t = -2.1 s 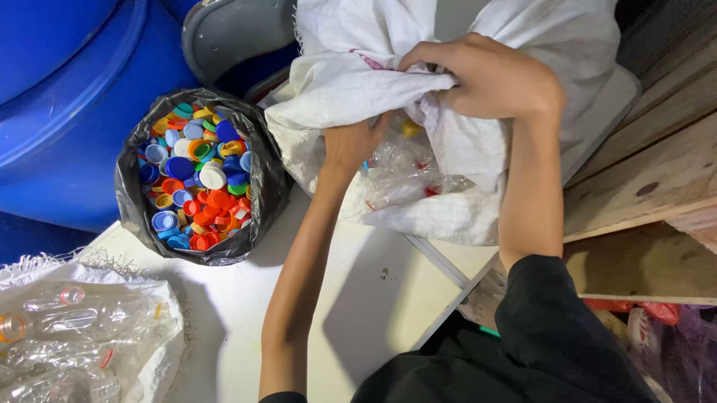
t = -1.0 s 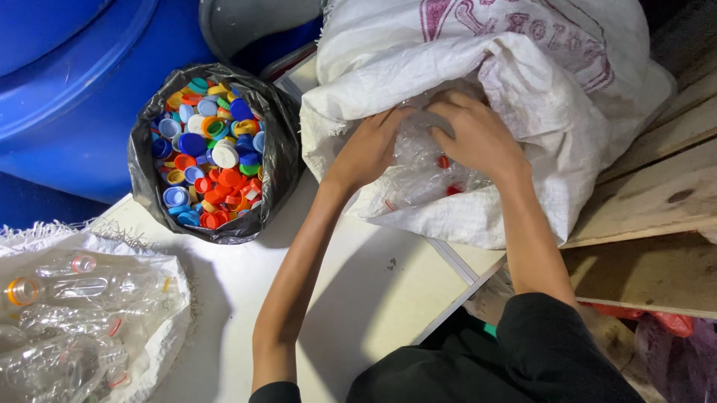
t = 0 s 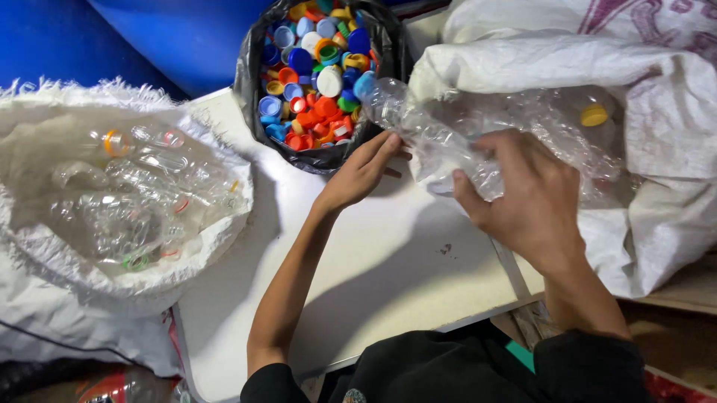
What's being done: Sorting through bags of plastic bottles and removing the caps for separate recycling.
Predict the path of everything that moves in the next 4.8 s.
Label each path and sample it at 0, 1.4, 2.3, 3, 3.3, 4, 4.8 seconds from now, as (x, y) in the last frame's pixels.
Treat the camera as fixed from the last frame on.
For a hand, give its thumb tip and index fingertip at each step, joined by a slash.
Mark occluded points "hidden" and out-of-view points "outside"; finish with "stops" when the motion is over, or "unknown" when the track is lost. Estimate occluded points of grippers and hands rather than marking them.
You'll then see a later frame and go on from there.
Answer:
large clear plastic bottle: (443, 143) (300, 164) (297, 191) (304, 200) (302, 220) (300, 203) (321, 231)
light blue bottle cap: (365, 86) (342, 113) hidden (344, 136) (334, 146) (343, 128) (328, 107)
left hand: (396, 141)/(411, 141) (355, 190)/(292, 120) (308, 193)/(323, 141) (343, 197)/(333, 137) (336, 215)/(336, 143) (327, 183)/(314, 127) (361, 231)/(373, 194)
right hand: (462, 170)/(483, 145) (313, 111)/(339, 112) (324, 114)/(345, 127) (319, 129)/(337, 128) (320, 156)/(324, 143) (340, 146)/(330, 125) (334, 125)/(314, 96)

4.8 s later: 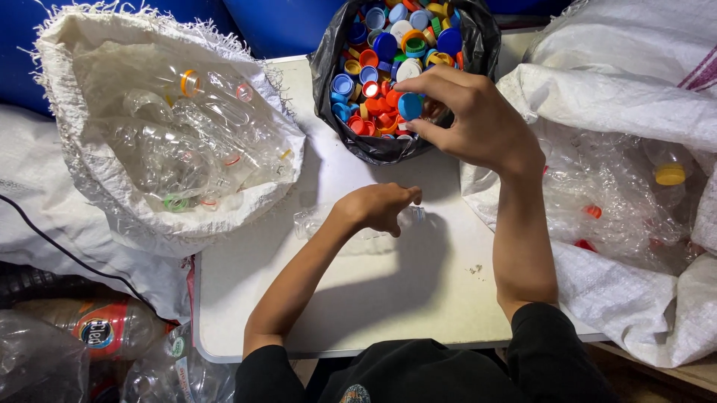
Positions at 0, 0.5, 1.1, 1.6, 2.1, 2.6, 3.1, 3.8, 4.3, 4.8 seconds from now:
large clear plastic bottle: (356, 226) (368, 238) (368, 238) (368, 238) (368, 238) (368, 238) (368, 238) (368, 238) (368, 238) (394, 212)
light blue bottle cap: (410, 106) (413, 124) (391, 148) (391, 159) (416, 154) (429, 159) (413, 173) (425, 110) stops
left hand: (395, 235)/(415, 201) (381, 122)/(378, 109) (375, 127)/(376, 101) (385, 131)/(379, 108) (392, 132)/(386, 108) (397, 137)/(392, 114) (403, 136)/(394, 112) (399, 125)/(394, 108) (398, 220)/(402, 190) (408, 231)/(423, 176)
right hand: (411, 127)/(400, 92) (405, 130)/(397, 101) (389, 139)/(381, 107) (394, 140)/(386, 110) (400, 139)/(394, 109) (404, 142)/(399, 111) (409, 136)/(407, 113) (420, 101)/(425, 90) (446, 88)/(448, 82) (412, 122)/(410, 107)

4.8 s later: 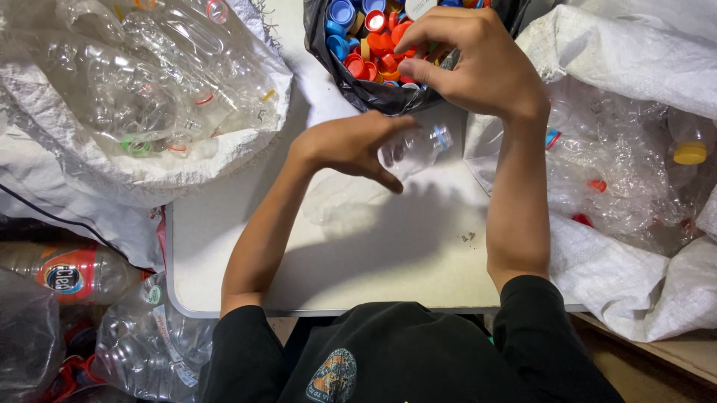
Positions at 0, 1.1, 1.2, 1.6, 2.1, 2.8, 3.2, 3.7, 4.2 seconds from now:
large clear plastic bottle: (381, 170) (423, 149) (427, 150) (425, 120) (416, 104) (414, 132) (402, 147) (398, 134) (427, 117)
left hand: (395, 191)/(416, 131) (412, 182)/(426, 160) (407, 200)/(433, 181) (423, 170)/(421, 145) (423, 141)/(414, 110) (402, 169)/(394, 81) (392, 191)/(400, 125) (383, 180)/(397, 100) (392, 184)/(411, 104)
right hand: (407, 65)/(407, 46) (499, 129)/(465, 111) (510, 141)/(491, 131) (445, 82)/(451, 83) (415, 45)/(436, 56) (443, 101)/(425, 74) (392, 143)/(398, 136) (384, 123)/(396, 117) (475, 56)/(466, 75)

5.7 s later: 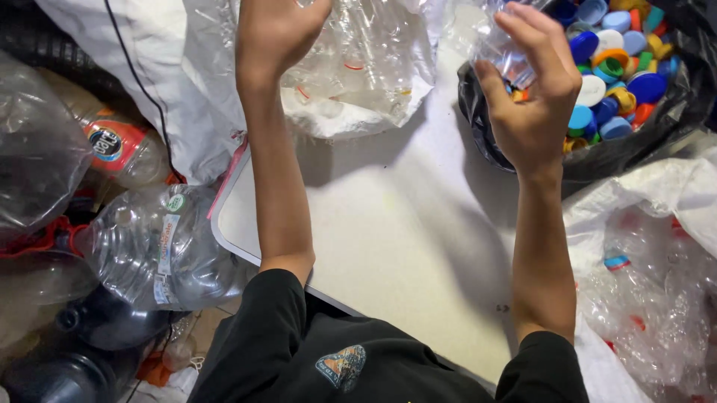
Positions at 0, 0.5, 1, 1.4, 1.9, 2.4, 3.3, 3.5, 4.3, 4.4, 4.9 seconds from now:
large clear plastic bottle: (493, 39) (416, 25) (350, 13) (305, 4) stops
small clear plastic bottle: hidden hidden hidden hidden hidden hidden outside outside (598, 168) (591, 158) (568, 155)
red-orange bottle cap: hidden hidden hidden hidden hidden hidden hidden outside (648, 153) hidden hidden
white woven sack with frayed rim: (330, 56) (322, 45) (314, 35) (307, 26) (336, 10) stops

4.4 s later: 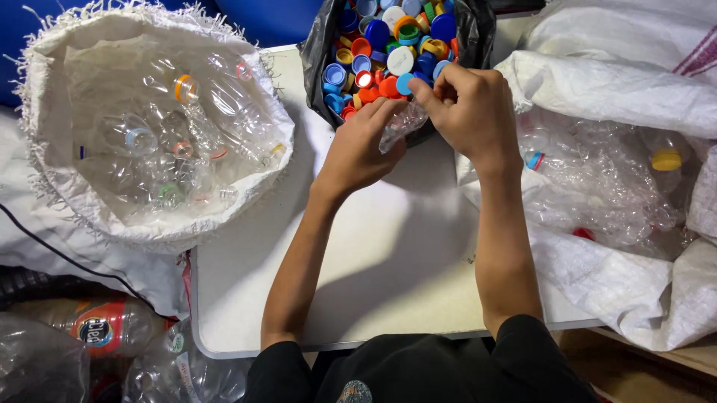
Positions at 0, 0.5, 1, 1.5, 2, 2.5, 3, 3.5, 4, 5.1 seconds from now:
small clear plastic bottle: (401, 125) (377, 135) (380, 141) (376, 143) (386, 130) (367, 161) (358, 160) (373, 199) (376, 205) (376, 205)
left hand: (403, 147)/(401, 100) (404, 152)/(383, 112) (414, 160)/(406, 120) (410, 159)/(406, 129) (421, 145)/(401, 102) (392, 130)/(394, 128) (377, 129)/(388, 136) (406, 191)/(409, 174) (401, 188)/(405, 164) (403, 134)/(394, 114)
right hand: (409, 86)/(438, 99) (390, 104)/(422, 123) (392, 107)/(420, 127) (392, 109)/(416, 127) (403, 88)/(425, 113) (395, 97)/(419, 116) (397, 134)/(395, 112) (407, 120)/(404, 91) (405, 126)/(404, 99) (410, 131)/(406, 112)

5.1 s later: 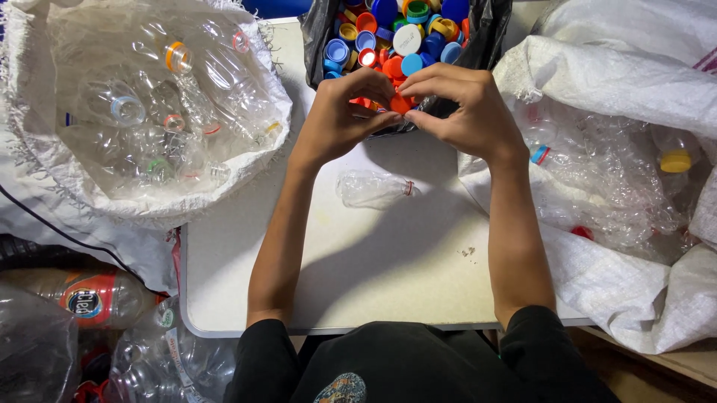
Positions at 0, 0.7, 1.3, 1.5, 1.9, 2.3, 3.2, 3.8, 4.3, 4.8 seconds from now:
small clear plastic bottle: (375, 190) (375, 190) (375, 190) (375, 190) (375, 190) (371, 186) (395, 144) (418, 196) (413, 158) (420, 123)
red-orange bottle cap: (400, 104) (392, 92) (397, 62) (393, 72) (395, 74) (401, 77) stops
left hand: (400, 116)/(392, 94) (394, 111)/(386, 87) (392, 113)/(400, 80) (388, 109)/(390, 82) (387, 116)/(382, 101) (371, 186)/(369, 163) (394, 172)/(410, 153) (401, 189)/(415, 200) (421, 181)/(425, 172) (429, 131)/(421, 116)
right hand: (407, 113)/(404, 93) (400, 109)/(402, 89) (406, 75)/(408, 65) (407, 80)/(407, 68) (409, 86)/(406, 77) (391, 118)/(384, 108) (435, 134)/(404, 69) (486, 176)/(456, 199) (420, 100)/(423, 155) (473, 34)/(451, 84)

